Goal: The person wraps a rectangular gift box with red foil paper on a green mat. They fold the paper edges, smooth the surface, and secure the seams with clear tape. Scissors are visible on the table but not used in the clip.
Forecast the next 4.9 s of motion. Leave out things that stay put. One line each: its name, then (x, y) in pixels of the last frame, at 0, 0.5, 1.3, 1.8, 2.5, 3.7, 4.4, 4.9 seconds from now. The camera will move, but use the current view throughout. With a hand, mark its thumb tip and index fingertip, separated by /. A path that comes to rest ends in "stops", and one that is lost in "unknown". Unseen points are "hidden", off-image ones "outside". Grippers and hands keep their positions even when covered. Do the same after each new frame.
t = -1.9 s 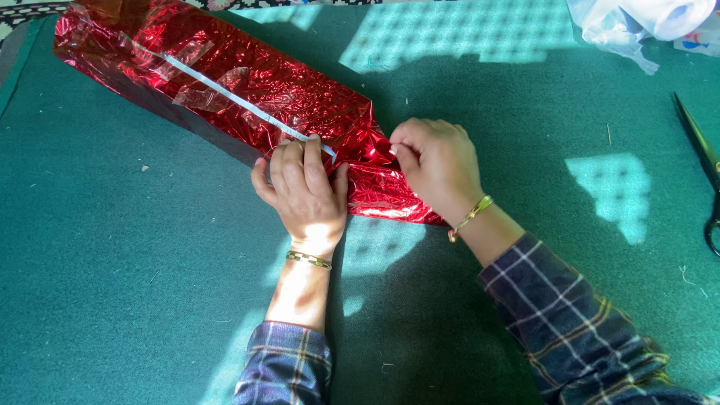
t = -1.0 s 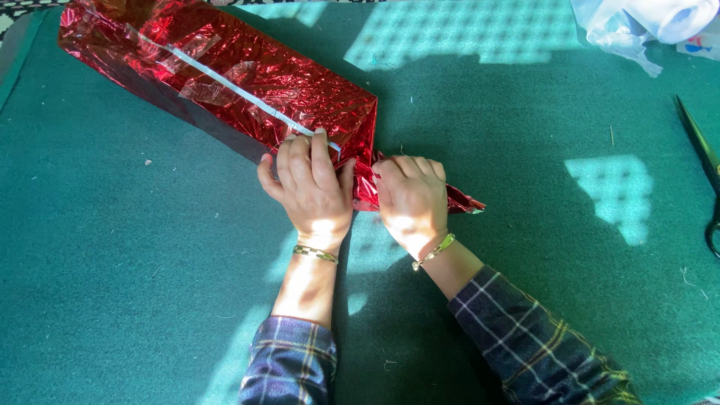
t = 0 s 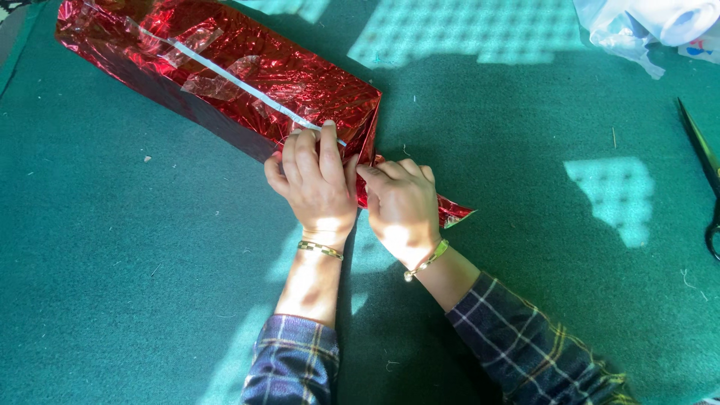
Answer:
gift box wrapped in red foil: (227, 80) (226, 80) (231, 78) (234, 77) (243, 76) (252, 97) (439, 206) (439, 206)
left hand: (358, 150)/(326, 120) (362, 149)/(332, 122) (351, 162)/(327, 131) (354, 153)/(328, 122) (352, 149)/(322, 119) (353, 164)/(331, 115) (622, 236)/(624, 232) (701, 276)/(709, 273)
right hand: (373, 188)/(360, 166) (375, 194)/(358, 171) (361, 203)/(349, 177) (360, 213)/(350, 186) (380, 224)/(385, 190) (465, 258)/(468, 229) (659, 274)/(657, 266) outside

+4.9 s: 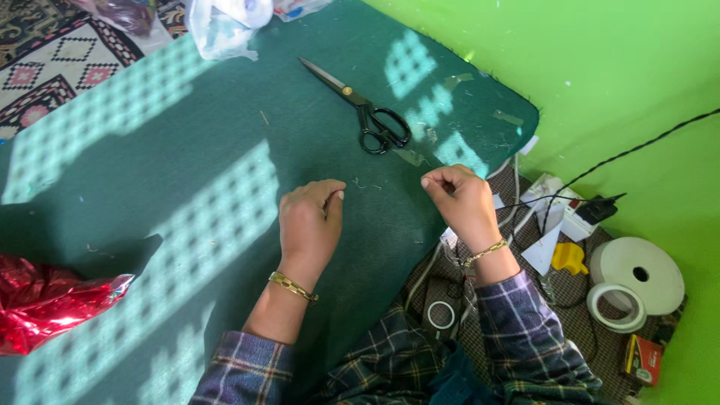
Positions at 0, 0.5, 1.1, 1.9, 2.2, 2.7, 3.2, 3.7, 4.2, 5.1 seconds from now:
gift box wrapped in red foil: (28, 304) (28, 304) (28, 304) (28, 304) (28, 304) (28, 304) (28, 304) (28, 304) outside outside
piece of clear tape: (465, 186) (465, 186) (462, 184) (473, 180) (477, 189) (479, 153) (362, 175) (165, 244) (7, 292) outside
left hand: (339, 191)/(342, 186) (385, 202)/(387, 198) (373, 199)/(377, 195) (365, 198)/(367, 194) (373, 205)/(375, 202) (364, 206)/(367, 203) (311, 204)/(313, 196) (135, 269)/(134, 259) (39, 319)/(24, 311) (65, 305)/(49, 288)
right hand: (425, 182)/(430, 178) (481, 180)/(481, 176) (470, 185)/(470, 184) (478, 183)/(476, 170) (484, 194)/(483, 183) (502, 157)/(503, 152) (393, 165)/(391, 156) (223, 215)/(218, 212) (84, 258)/(81, 256) (63, 287)/(54, 296)

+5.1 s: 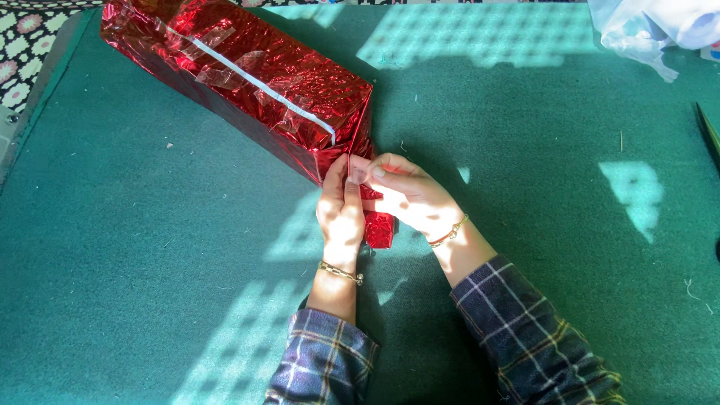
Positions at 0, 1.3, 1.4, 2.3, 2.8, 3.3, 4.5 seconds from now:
gift box wrapped in red foil: (245, 81) (243, 72) (241, 72) (261, 73) (253, 75) (254, 71) (263, 69)
piece of clear tape: (358, 174) (357, 195) (354, 194) (329, 216) (354, 153) (339, 178) (400, 140)
left hand: (349, 176)/(345, 154) (343, 150)/(263, 118) (343, 149)/(260, 116) (341, 152)/(271, 115) (341, 147)/(265, 114) (343, 145)/(266, 112) (333, 153)/(262, 110)
right hand: (379, 169)/(370, 172) (369, 192)/(364, 191) (370, 190)/(363, 191) (339, 211)/(333, 211) (390, 162)/(386, 157) (356, 179)/(344, 183) (412, 142)/(409, 141)

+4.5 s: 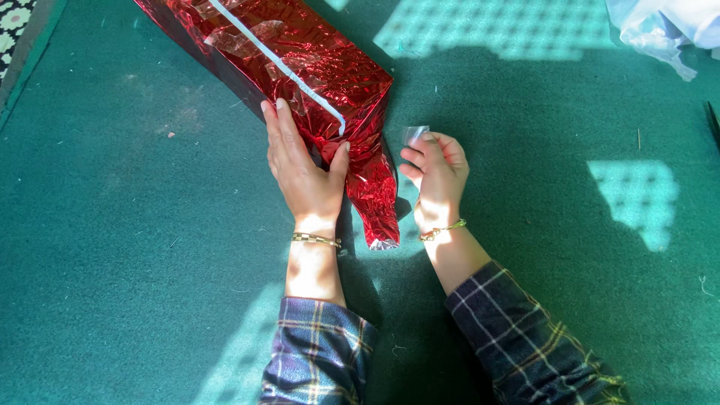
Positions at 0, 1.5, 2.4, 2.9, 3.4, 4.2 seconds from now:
piece of clear tape: (415, 135) (340, 140) (348, 135) stops
left hand: (347, 148)/(277, 102) (341, 155)/(278, 102) (329, 149)/(277, 103) (338, 148)/(271, 102) (345, 140)/(279, 100) (322, 141)/(268, 98)
right hand: (427, 138)/(424, 137) (355, 172)/(341, 143) (364, 161)/(362, 118) (362, 136)/(398, 94) (353, 130)/(373, 88) (362, 114)/(363, 88)

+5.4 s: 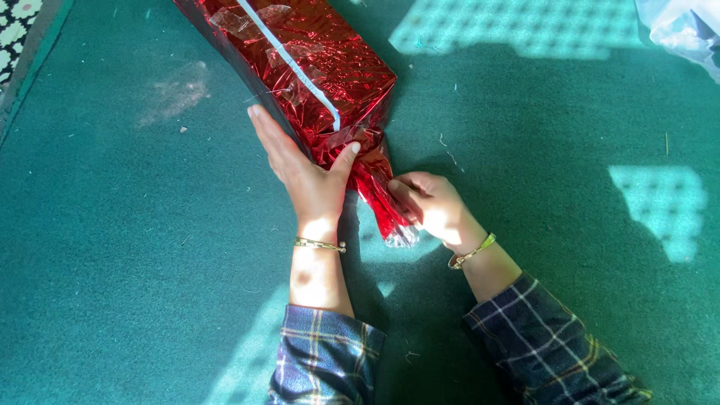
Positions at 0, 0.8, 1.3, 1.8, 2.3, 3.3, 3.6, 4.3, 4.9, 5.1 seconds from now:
left hand: (356, 147)/(257, 109) (367, 153)/(271, 110) (353, 150)/(279, 111) (359, 180)/(293, 125) (371, 177)/(291, 125) (365, 176)/(285, 129) (340, 177)/(286, 133) (352, 156)/(284, 121) (344, 149)/(285, 113) (341, 149)/(284, 113)
right hand: (389, 181)/(381, 190) (430, 233)/(435, 195) (438, 216)/(440, 200) (458, 237)/(463, 201) (440, 252)/(473, 194) (425, 219)/(422, 201) (378, 199)/(360, 178) (365, 191)/(354, 180) (382, 232)/(364, 221) (414, 237)/(392, 220)

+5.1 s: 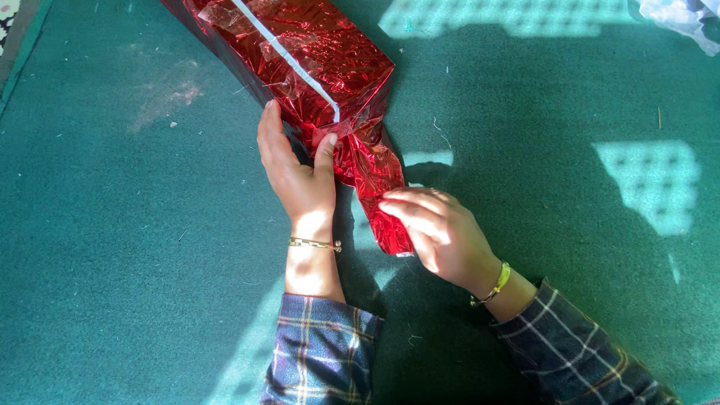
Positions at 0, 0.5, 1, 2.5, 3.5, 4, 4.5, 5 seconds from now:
gift box wrapped in red foil: (288, 58) (283, 58) (288, 60) (258, 50) (260, 50) (269, 52) (268, 52) (276, 57)
left hand: (333, 138)/(274, 103) (355, 144)/(253, 106) (344, 141)/(254, 102) (353, 135)/(318, 125) (328, 145)/(334, 109) (331, 133)/(329, 104) (333, 129)/(320, 97) (318, 130)/(292, 93)
right hand: (408, 222)/(386, 206) (393, 222)/(384, 179) (410, 175)/(410, 156) (307, 88)/(323, 83) (298, 42)/(321, 49) (368, 133)/(359, 103) (355, 143)/(341, 103) (378, 146)/(366, 133)

